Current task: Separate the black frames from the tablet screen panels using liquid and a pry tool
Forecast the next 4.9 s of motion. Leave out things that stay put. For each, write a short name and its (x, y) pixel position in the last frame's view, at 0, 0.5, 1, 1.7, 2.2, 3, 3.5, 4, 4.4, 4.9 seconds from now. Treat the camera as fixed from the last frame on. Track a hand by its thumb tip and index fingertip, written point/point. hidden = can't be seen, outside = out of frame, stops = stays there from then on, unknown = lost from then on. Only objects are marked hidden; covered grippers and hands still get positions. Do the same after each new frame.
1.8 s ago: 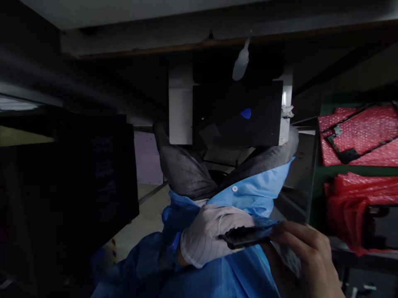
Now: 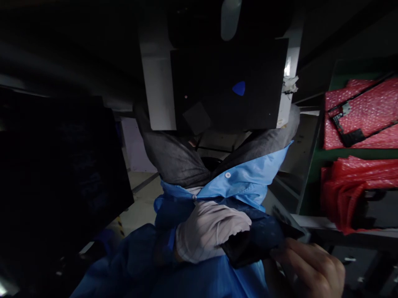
black-framed tablet screen panel: (258, 234) (257, 227) (252, 214) (251, 212) (250, 211) (271, 230) (272, 234) (273, 237) (272, 232) (270, 231)
left hand: (236, 236)/(235, 213) (243, 225)/(247, 219) (242, 208)/(245, 208) (241, 204)/(244, 208) (240, 202)/(243, 205) (263, 229)/(262, 221) (277, 239)/(278, 224) (279, 238)/(277, 223) (277, 231)/(274, 218) (278, 237)/(272, 217)
right hand: (271, 251)/(271, 259) (267, 240)/(265, 243) (264, 213)/(264, 219) (271, 209)/(275, 213) (267, 206)/(275, 214) (267, 232)/(282, 230) (271, 234)/(282, 237) (269, 231)/(282, 238) (267, 231)/(281, 236) (270, 232)/(275, 232)

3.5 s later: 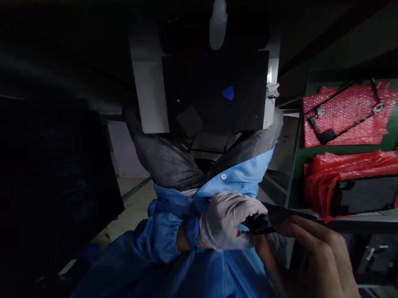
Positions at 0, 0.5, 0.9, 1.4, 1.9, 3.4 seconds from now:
black-framed tablet screen panel: (262, 224) (264, 227) (263, 223) (262, 222) (260, 225) (256, 192)
left hand: (267, 228)/(268, 214) (269, 227)/(267, 214) (267, 221)/(264, 210) (268, 227)/(262, 210) (263, 226)/(263, 212) (222, 144)/(217, 128)
right hand: (262, 223)/(271, 225) (260, 222)/(271, 226) (258, 223)/(270, 225) (262, 223)/(266, 222) (264, 228)/(264, 229) (280, 193)/(269, 188)

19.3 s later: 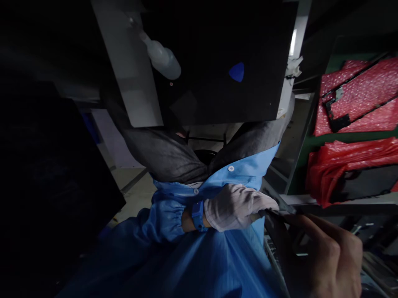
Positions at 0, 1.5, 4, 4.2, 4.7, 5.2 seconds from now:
black-framed tablet screen panel: (279, 216) (279, 214) (230, 247) (260, 248) (278, 255) (277, 253)
right hand: (277, 215)/(284, 214) (275, 212)/(278, 212) (241, 201)/(222, 184) (294, 261)/(246, 229) (308, 275)/(259, 245) (305, 268)/(255, 233)

